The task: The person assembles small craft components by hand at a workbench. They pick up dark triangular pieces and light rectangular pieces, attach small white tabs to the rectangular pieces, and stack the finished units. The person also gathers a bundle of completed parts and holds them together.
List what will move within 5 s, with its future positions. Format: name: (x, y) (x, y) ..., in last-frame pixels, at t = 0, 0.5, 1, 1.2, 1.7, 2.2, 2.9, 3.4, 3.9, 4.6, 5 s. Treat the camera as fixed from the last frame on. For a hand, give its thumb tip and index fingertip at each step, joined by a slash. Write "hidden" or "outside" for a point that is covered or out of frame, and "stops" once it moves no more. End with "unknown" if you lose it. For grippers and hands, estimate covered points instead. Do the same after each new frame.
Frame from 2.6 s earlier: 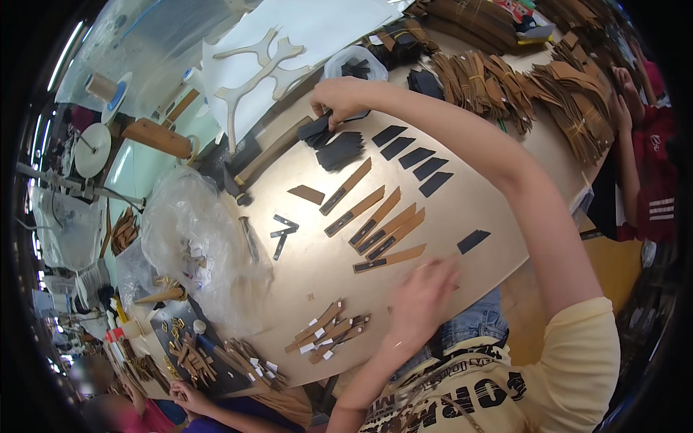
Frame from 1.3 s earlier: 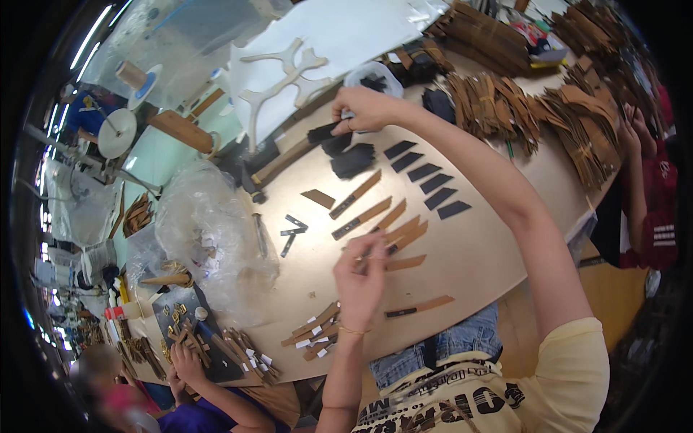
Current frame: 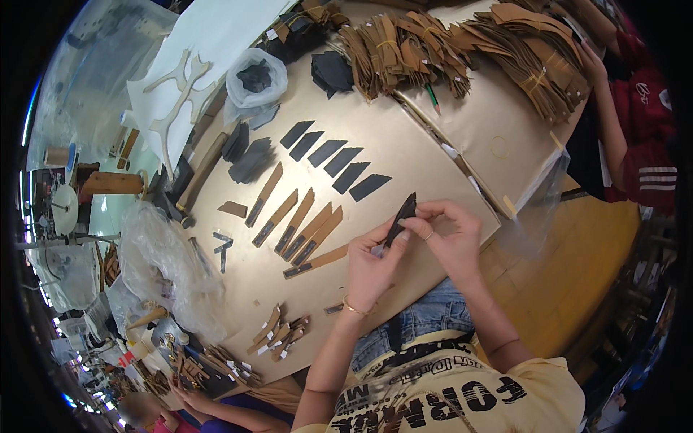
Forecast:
stack of black angled pieces: (402, 219) (423, 226) (378, 228) (410, 236) (387, 217) (413, 224) (408, 237) (344, 215) (389, 222) (400, 205) (401, 198)
black angled piece: hidden hidden hidden hidden hidden hidden hidden (408, 216) (409, 212) (418, 208) (420, 205)
small white paper tab: (378, 250) hidden hidden hidden (358, 254) (377, 257) (372, 254) (317, 252) (355, 255) hidden hidden
left hand: (404, 230)/(404, 216) (412, 229)/(431, 241) (364, 229)/(392, 234) (396, 238)/(415, 241) (377, 225)/(388, 218) (398, 234)/(412, 232) (398, 239)/(406, 241) (334, 224)/(343, 222) (373, 231)/(384, 230) (384, 214)/(392, 218) (386, 207)/(395, 210)
right hand: (411, 220)/(417, 204) (431, 227)/(435, 212) (454, 235)/(457, 211) (436, 242)/(448, 210) (439, 211)/(450, 194) (415, 231)/(419, 208) (415, 237)/(415, 225) (424, 205)/(425, 195) (415, 229)/(415, 193) (431, 206)/(429, 199) (442, 205)/(439, 201)

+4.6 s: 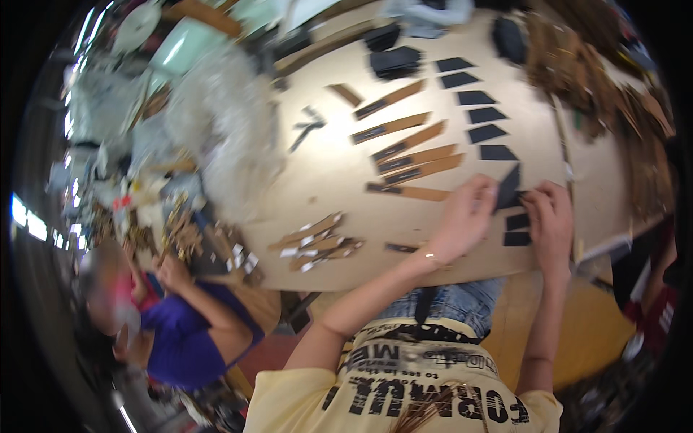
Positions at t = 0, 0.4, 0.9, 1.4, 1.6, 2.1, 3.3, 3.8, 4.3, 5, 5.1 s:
stack of black angled pieces: (508, 187) (510, 181) (491, 181) (474, 180) (485, 184) (515, 227) (472, 207) (498, 138) (373, 38) hidden hidden
black angled piece: (519, 199) (522, 199) (524, 213) (514, 198) stops
tan leather strap with dark insert: (416, 250) (416, 250) (416, 250) (416, 250) (416, 250) (416, 250) (416, 250) (416, 250) (416, 250) (434, 246) (441, 255)
small white paper tab: hidden hidden hidden (432, 197) (442, 193) (471, 225) (431, 213) (460, 127) hidden hidden hidden
left hand: (492, 186)/(492, 193) (495, 181)/(497, 188) (482, 176)/(487, 187) (460, 178)/(463, 184) (472, 177)/(474, 177) (502, 224)/(505, 229) (466, 204)/(466, 206) (487, 132)/(483, 128) (374, 26)/(367, 23) (421, 253)/(424, 243) (429, 261)/(435, 250)
right hand: (528, 205)/(532, 199) (536, 211)/(537, 206) (542, 209)/(543, 199) (538, 172)/(542, 159) (555, 186)/(558, 173) (514, 232)/(539, 202) (515, 267)/(528, 251) (550, 255)/(563, 241) (545, 238)/(552, 226) (461, 261)/(458, 247) (458, 267)/(462, 250)

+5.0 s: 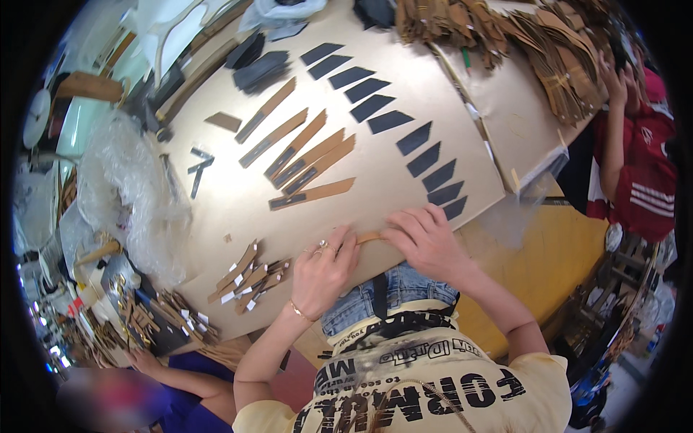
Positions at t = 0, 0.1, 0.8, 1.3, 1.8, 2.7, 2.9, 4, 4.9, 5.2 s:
tan leather strap with dark insert: (363, 238) (372, 244) (442, 234) (441, 231) (444, 217) (441, 218) (440, 218) (441, 217) (440, 216) (449, 213)
left hand: (353, 250)/(351, 239) (363, 255)/(363, 242) (416, 250)/(416, 237) (408, 243)/(425, 228) (406, 246)/(426, 225) (403, 251)/(423, 225) (402, 251)/(423, 223) (402, 252)/(424, 222) (409, 232)/(408, 206) (425, 235)/(425, 210)
right hand: (396, 242)/(386, 230) (394, 248)/(391, 231) (455, 229)/(475, 188) (453, 218)/(471, 186) (453, 219)/(477, 187) (456, 214)/(480, 180) (458, 214)/(482, 179) (459, 214)/(477, 187) (457, 234)/(454, 215) (430, 235)/(435, 218)

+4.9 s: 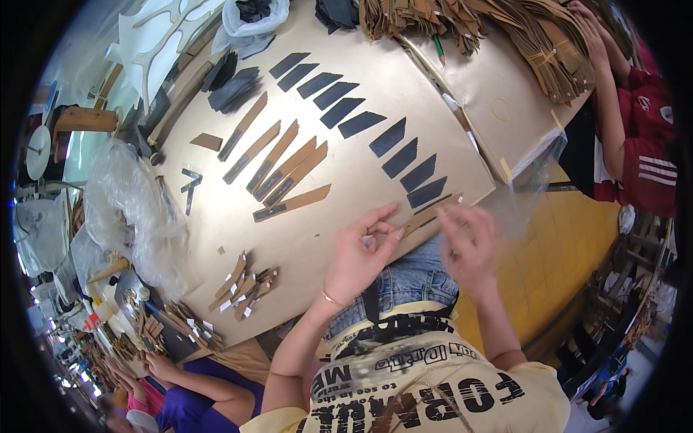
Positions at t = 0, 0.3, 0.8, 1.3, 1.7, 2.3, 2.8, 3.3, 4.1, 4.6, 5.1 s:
left hand: (395, 234)/(393, 206) (409, 236)/(408, 210) (409, 239)/(416, 222) (412, 238)/(412, 223) (381, 234)/(396, 205) (396, 220)/(402, 198) (409, 217)/(403, 213) (407, 229)/(401, 212) (406, 214)/(398, 204) (399, 242)/(407, 228) (426, 227)/(423, 203)
right hand: (447, 232)/(440, 213) (418, 235)/(420, 217) (434, 214)/(435, 207) (437, 211)/(436, 204) (442, 205)/(440, 200) (437, 210)/(436, 204) (435, 215)/(434, 208) (434, 217)/(433, 208) (426, 234)/(427, 218) (428, 246)/(423, 234) (459, 206)/(463, 190)

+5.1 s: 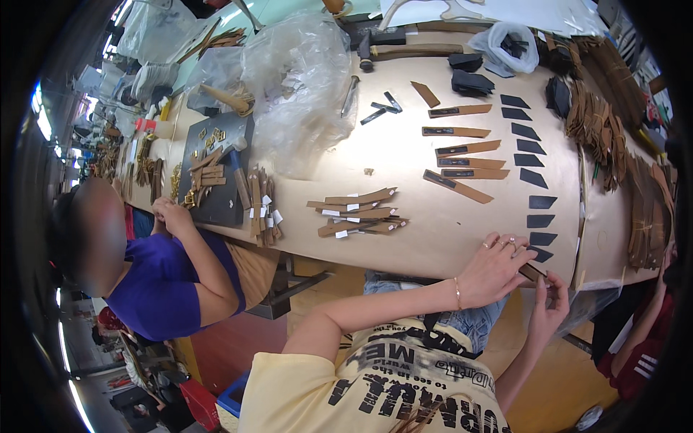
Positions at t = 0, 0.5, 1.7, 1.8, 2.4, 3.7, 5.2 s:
tan leather strap with dark insert: (528, 272) (423, 234) (342, 184) stops
tan leather strap with dark insert: (458, 187) (458, 187) (492, 260) (496, 257) (513, 197) (528, 180) (523, 182)
left hand: (518, 278)/(529, 260) (413, 240)/(412, 229) (480, 261)/(488, 257) (483, 259)/(492, 255) (504, 199)/(506, 184) (502, 183)/(511, 178) (499, 185)/(511, 180)
right hand: (539, 283)/(548, 274) (457, 256)/(467, 237) (534, 267)/(541, 255) (539, 266)/(548, 254) (532, 202)/(544, 178) (541, 192)/(556, 177) (531, 211)/(536, 188)

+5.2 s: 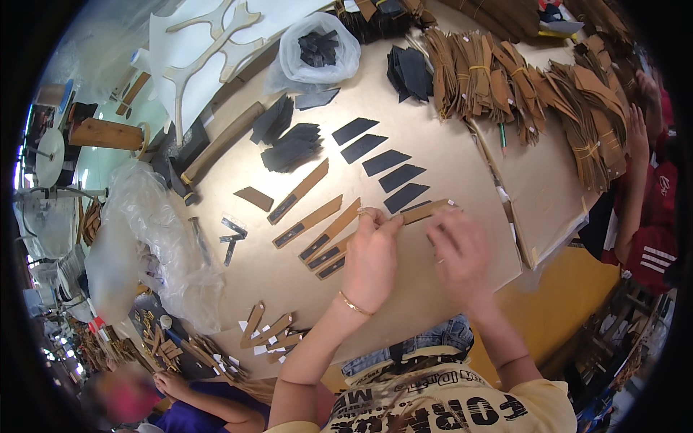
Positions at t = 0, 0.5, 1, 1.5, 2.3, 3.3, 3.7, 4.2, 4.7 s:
tan leather strap with dark insert: (413, 214) (423, 210) (430, 196) (422, 202) (421, 206) (413, 213) (409, 222) (402, 220) (402, 222)
small white paper tab: hidden hidden (177, 249) (231, 244) (402, 223) (398, 215) stops
left hand: (388, 234)/(398, 218) (409, 231)/(409, 206) (176, 255)/(171, 254) (142, 268)/(142, 268) (398, 211)/(394, 204) (392, 205)/(389, 218) (431, 258)/(427, 230) (442, 257)/(424, 229) (440, 255)/(421, 227)
right hand: (437, 240)/(430, 219) (421, 218)/(422, 205) (436, 196)/(438, 194) (425, 202)/(430, 201) (422, 209)/(425, 205) (421, 250)/(412, 231) (446, 202)/(448, 179) (442, 214)/(443, 212) (441, 220)/(442, 217)

